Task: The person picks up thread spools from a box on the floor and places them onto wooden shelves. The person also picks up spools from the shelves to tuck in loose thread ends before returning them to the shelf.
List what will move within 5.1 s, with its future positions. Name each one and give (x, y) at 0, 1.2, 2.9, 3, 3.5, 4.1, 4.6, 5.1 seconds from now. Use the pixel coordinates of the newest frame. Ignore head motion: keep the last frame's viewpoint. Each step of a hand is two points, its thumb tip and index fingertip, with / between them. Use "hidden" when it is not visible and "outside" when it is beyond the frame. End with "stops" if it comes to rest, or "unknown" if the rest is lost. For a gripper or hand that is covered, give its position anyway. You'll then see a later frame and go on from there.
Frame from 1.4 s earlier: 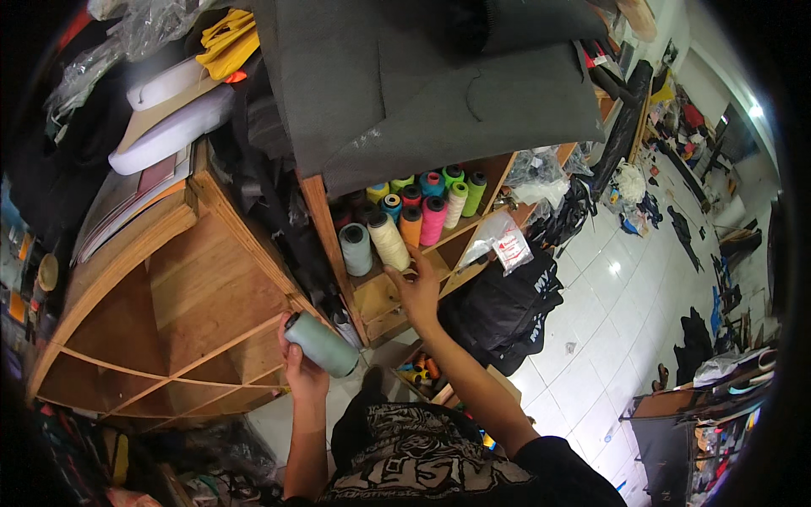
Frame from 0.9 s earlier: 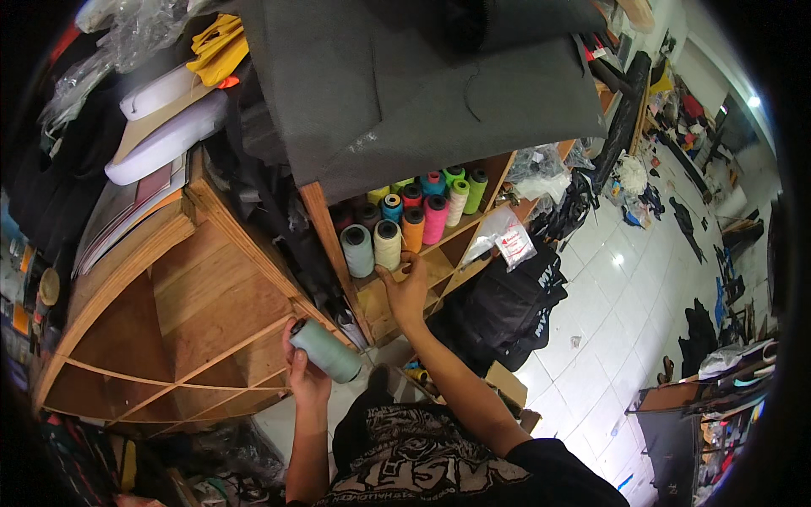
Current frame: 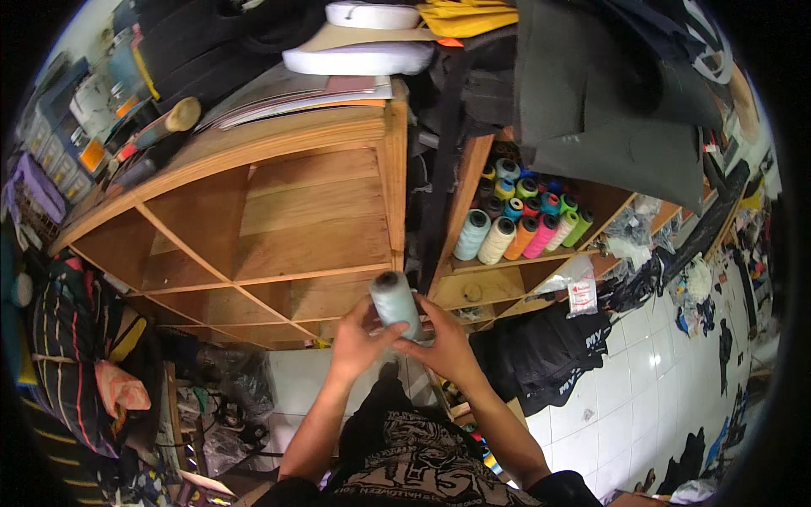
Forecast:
grey-blue thread spool: (395, 304) hidden hidden hidden hidden (362, 149) stops
small cardboard box of spools: hidden hidden (450, 386) (449, 386) (443, 386) (387, 359) (338, 336) (328, 333)
left hand: (400, 324)/(387, 293) (358, 150)/(353, 143) (425, 364)/(423, 362) (420, 363)/(419, 362) (401, 371)/(396, 374) (297, 381)/(298, 384) (272, 365)/(276, 369) (258, 363)/(261, 368)
right hand: (397, 341)/(417, 300) (369, 292)/(379, 270) (437, 419)/(439, 418) (439, 421)/(439, 422) (449, 436)/(450, 433) (461, 428)/(468, 420) (415, 387)/(424, 379) (412, 389)/(419, 383)

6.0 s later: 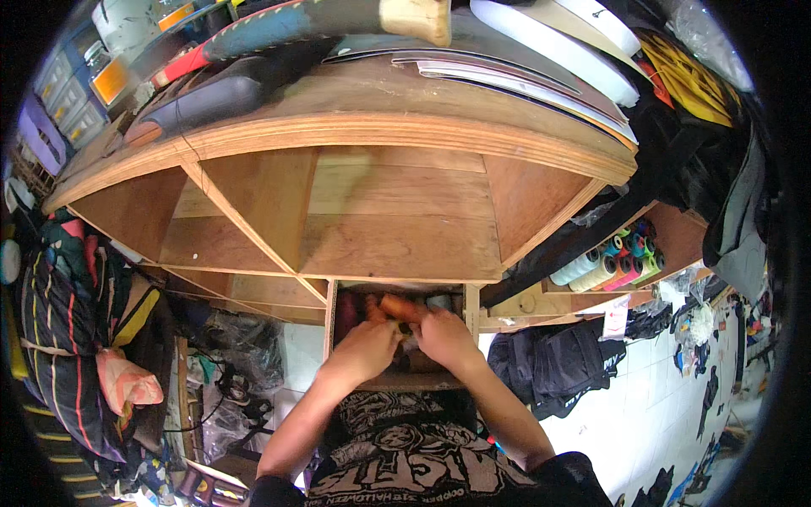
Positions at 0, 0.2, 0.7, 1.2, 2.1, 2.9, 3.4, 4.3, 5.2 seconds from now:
orange thread spool: (402, 308) (393, 301) (397, 302) (451, 293) (452, 281) (451, 274) (451, 287) (470, 303) (492, 282)
left hand: (393, 338)/(389, 330) (391, 326)/(385, 314) (391, 327)/(386, 310) (407, 351)/(407, 307) (375, 307)/(372, 299) (345, 316)/(346, 310) (221, 320)/(217, 316) (388, 315)/(386, 301) (362, 360)/(337, 335)
right hand: (413, 323)/(413, 312) (400, 303)/(405, 301) (397, 313)/(409, 306) (454, 306)/(439, 273) (448, 289)/(431, 262) (441, 304)/(422, 257) (439, 324)/(411, 262) (440, 342)/(413, 287) (461, 318)/(424, 251)

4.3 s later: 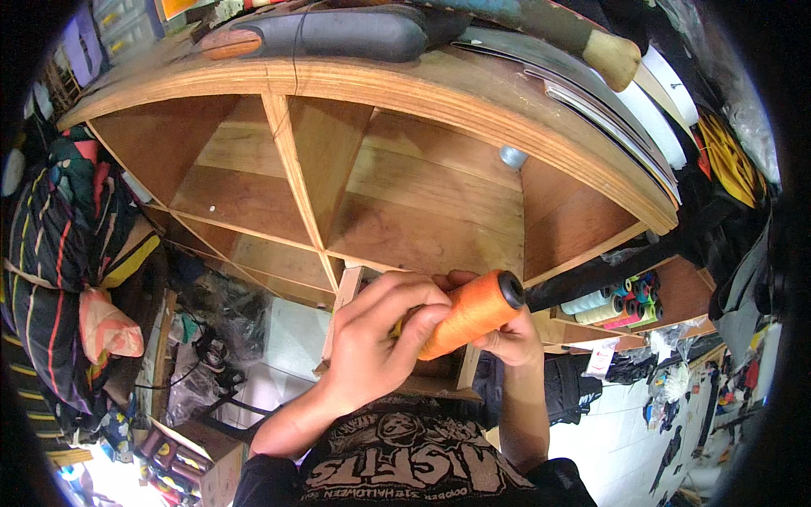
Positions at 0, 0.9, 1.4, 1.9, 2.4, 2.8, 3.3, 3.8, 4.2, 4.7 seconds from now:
orange thread spool: (466, 314) (476, 302) (473, 313) (478, 312) (462, 294) (466, 297) (465, 308) (471, 282) (499, 239) (478, 267)
left hand: (434, 310)/(435, 296) (395, 352)/(377, 322) (427, 351)/(421, 335) (331, 310)/(339, 319) (320, 312)/(310, 299) (421, 350)/(420, 322) (378, 319)/(372, 310) (304, 309)/(300, 307) (388, 368)/(382, 357) (407, 308)/(405, 302)
right hand: (472, 346)/(454, 287) (498, 326)/(475, 255) (493, 345)/(481, 264) (504, 341)/(484, 263) (486, 322)/(468, 249) (482, 327)/(470, 253) (488, 337)/(469, 260) (497, 298)/(482, 247) (526, 256)/(514, 231) (528, 259)/(490, 244)

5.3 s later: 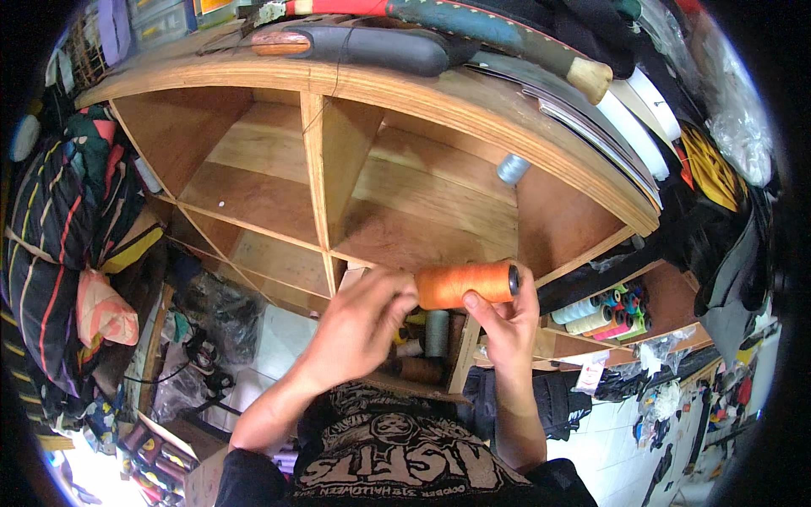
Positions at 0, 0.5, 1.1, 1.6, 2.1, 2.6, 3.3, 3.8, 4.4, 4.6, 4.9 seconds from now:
orange thread spool: (465, 285) (457, 264) (439, 262) (472, 261) (496, 254) (503, 229) (491, 155) stops
pale blue thread spool: (436, 333) (436, 333) (436, 333) (436, 333) (436, 333) (456, 337) (401, 253) (313, 243) (286, 175) (332, 181) (355, 222)
left hand: (405, 298)/(406, 291) (426, 287)/(424, 277) (436, 289)/(389, 224) (413, 277)/(404, 235) (424, 331)/(425, 325) (435, 342)/(436, 332) (417, 327)/(422, 299) (406, 324)/(413, 295) (394, 296)/(393, 269) (392, 300)/(385, 267) (391, 297)/(379, 265)
right hand: (467, 300)/(495, 266) (470, 288)/(476, 262) (483, 278)/(449, 258) (511, 269)/(482, 256) (522, 260)/(506, 254) (512, 230)/(512, 225) (506, 122)/(523, 116) (505, 124)/(515, 120) (416, 328)/(426, 284) (421, 315)/(429, 298) (433, 309)/(439, 302)

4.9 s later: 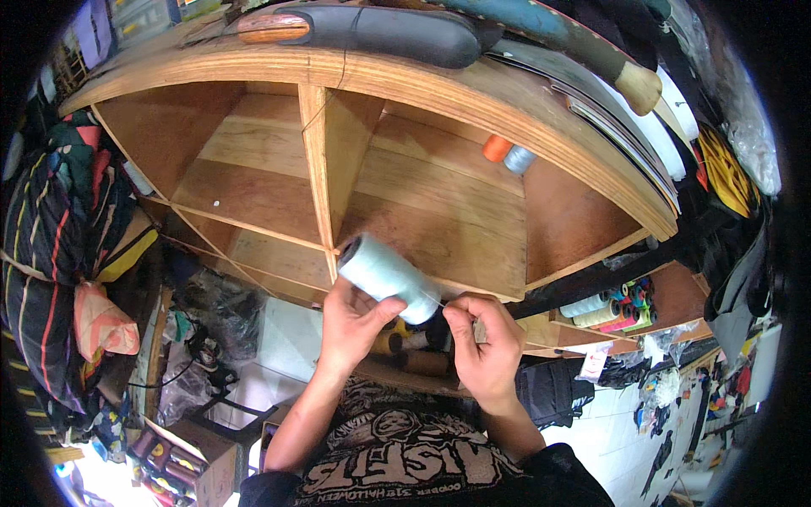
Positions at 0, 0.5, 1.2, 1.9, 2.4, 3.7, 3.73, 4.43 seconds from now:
pale blue thread spool: (389, 279) (408, 296) (413, 342) (412, 314) (445, 289) (407, 289) (408, 287) (475, 282)
left hand: (402, 302)/(387, 267) (408, 315)/(399, 289) (387, 372)/(425, 306) (407, 343)/(426, 285) (419, 282)/(401, 281) (420, 284)/(387, 258) (418, 283)/(386, 258) (477, 307)/(456, 258)
right hand: (446, 314)/(453, 306) (410, 341)/(407, 329) (431, 335)/(423, 329) (441, 330)/(441, 312) (428, 348)/(448, 275) (520, 299)/(509, 297) (529, 299)/(516, 297) (470, 316)/(486, 275)

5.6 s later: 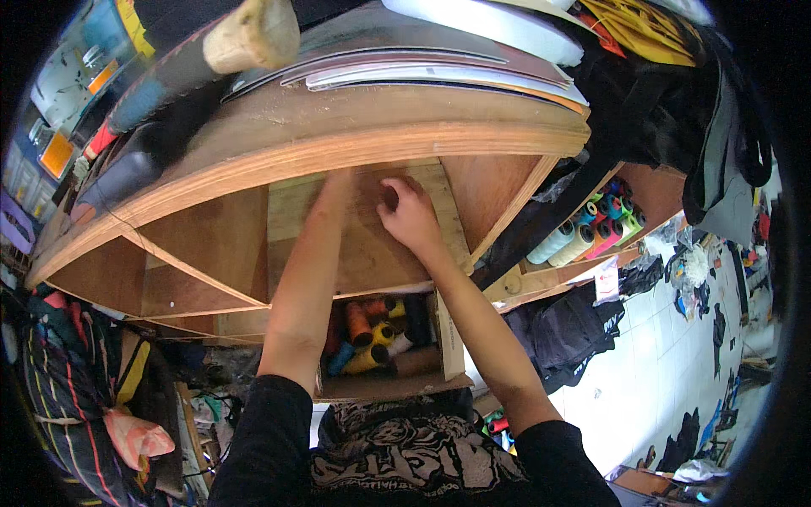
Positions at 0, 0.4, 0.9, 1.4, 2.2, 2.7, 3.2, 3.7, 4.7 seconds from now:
pale blue thread spool: hidden (361, 140) (334, 149) stops
yellow thread spool: (365, 360) (365, 360) (360, 360) (368, 356) (376, 301) (346, 284) (346, 295) (369, 322) (357, 263)
left hand: (359, 138)/(353, 119) (347, 139)/(340, 118) (341, 294)/(342, 291) (313, 321)/(320, 316) (341, 311)/(350, 278) (314, 296)/(311, 286) (333, 301)/(319, 287) (319, 314)/(330, 292) (317, 282)/(326, 270)
right hand: (383, 203)/(387, 183) (383, 195)/(387, 183) (387, 351)/(381, 341) (385, 363)/(385, 348) (424, 289)/(381, 317) (396, 333)/(416, 289) (379, 305)/(377, 297) (387, 304)/(377, 299) (385, 292)/(380, 283)

